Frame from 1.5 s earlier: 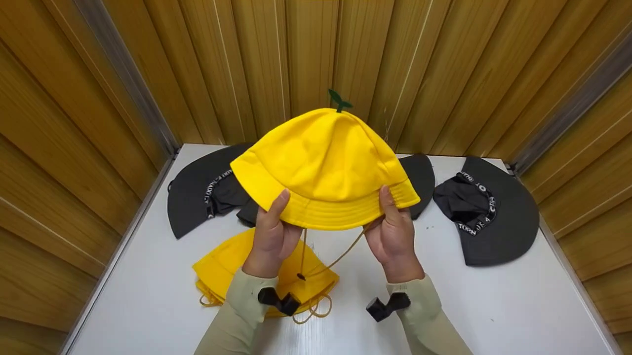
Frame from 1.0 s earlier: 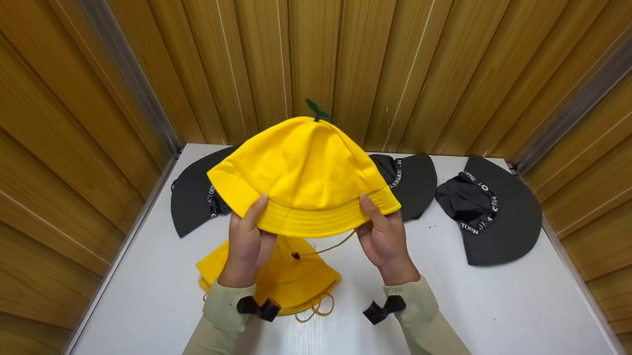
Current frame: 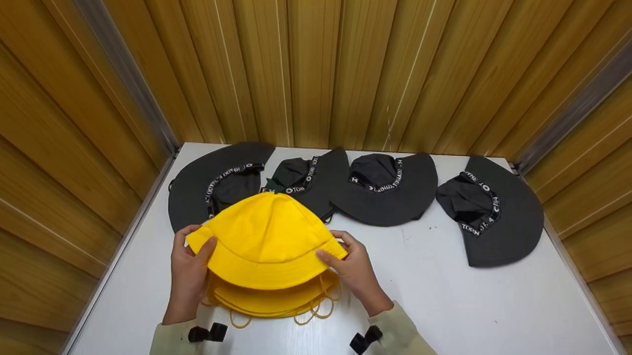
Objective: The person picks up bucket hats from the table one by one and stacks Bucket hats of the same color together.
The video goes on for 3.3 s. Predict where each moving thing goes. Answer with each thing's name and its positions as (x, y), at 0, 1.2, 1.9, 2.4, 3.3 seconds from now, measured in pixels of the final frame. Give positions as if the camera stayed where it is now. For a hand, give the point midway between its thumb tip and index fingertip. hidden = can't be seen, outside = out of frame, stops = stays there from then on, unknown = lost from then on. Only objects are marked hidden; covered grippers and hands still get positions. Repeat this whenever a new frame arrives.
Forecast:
yellow bucket hat with green sprout: (268, 240) (269, 266) stops
left hand: (213, 232) (221, 261) (297, 269) unknown
right hand: (325, 244) (320, 261) (322, 260) (338, 246) (515, 221)

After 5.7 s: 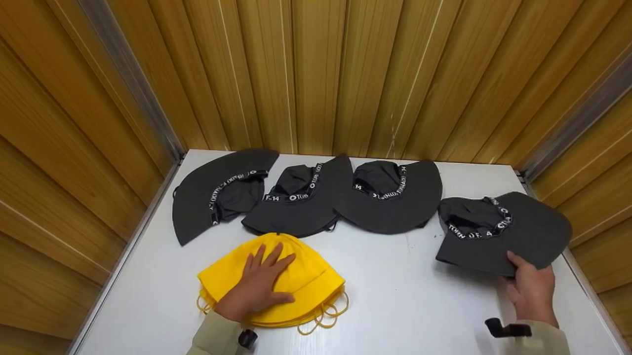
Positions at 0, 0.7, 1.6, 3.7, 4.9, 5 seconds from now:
black bucket hat with lettered band: (500, 232) (476, 258) (426, 246) (441, 276) (432, 296) (431, 296)
left hand: (301, 279) (304, 276) (376, 250) (375, 265) (377, 298) (374, 303)
right hand: (525, 249) (489, 280) (433, 274) (506, 284) (508, 306) (509, 306)

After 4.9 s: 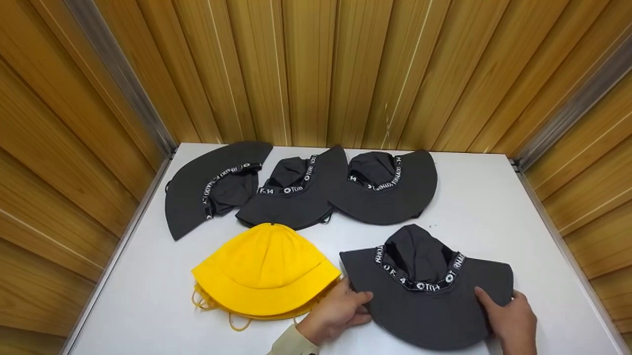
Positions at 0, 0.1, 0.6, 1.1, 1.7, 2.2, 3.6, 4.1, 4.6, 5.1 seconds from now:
black bucket hat with lettered band: (382, 187) (382, 187) (382, 187) (382, 187) (382, 187) (382, 187) (380, 185) (396, 181) (408, 187) (403, 206)
left hand: (372, 289) (370, 294) (374, 302) (414, 297) (420, 306) (420, 306) (421, 305) (422, 302) (396, 252) (340, 206)
right hand: (502, 294) (503, 294) (506, 300) (496, 269) (449, 218) (432, 203) (417, 193) (428, 191) (439, 206) (432, 233)

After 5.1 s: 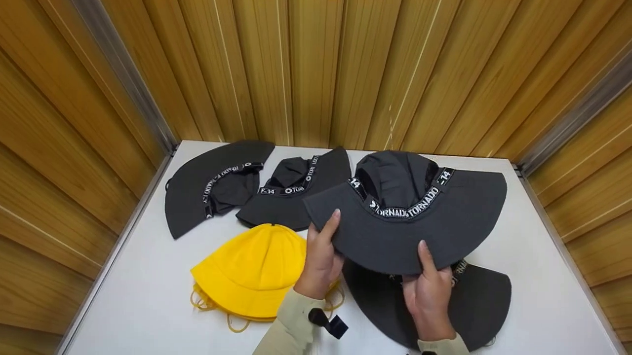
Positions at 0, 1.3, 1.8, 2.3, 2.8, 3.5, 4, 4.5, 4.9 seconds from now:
black bucket hat with lettered band: (408, 213) (415, 254) (438, 272) (434, 285) (429, 286) stops
left hand: (342, 209) (345, 233) (373, 257) (378, 275) (374, 278) (369, 303) (340, 246) (282, 196) (262, 204)
right hand: (434, 238) (490, 252) (511, 260) (502, 272) (509, 277) (457, 279) (417, 297) unknown

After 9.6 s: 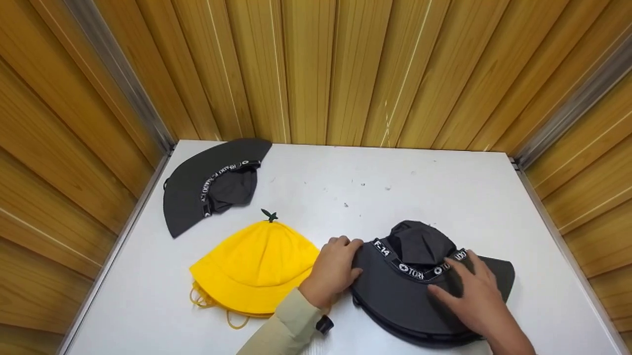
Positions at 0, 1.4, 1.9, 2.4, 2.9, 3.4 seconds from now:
black bucket hat with lettered band: (212, 182) (212, 182) (212, 182) (214, 180) (219, 180) (241, 161)
left hand: (367, 258) (202, 194) (184, 207) (181, 208) (195, 200) (221, 181)
right hand: (444, 276) (425, 294) stops

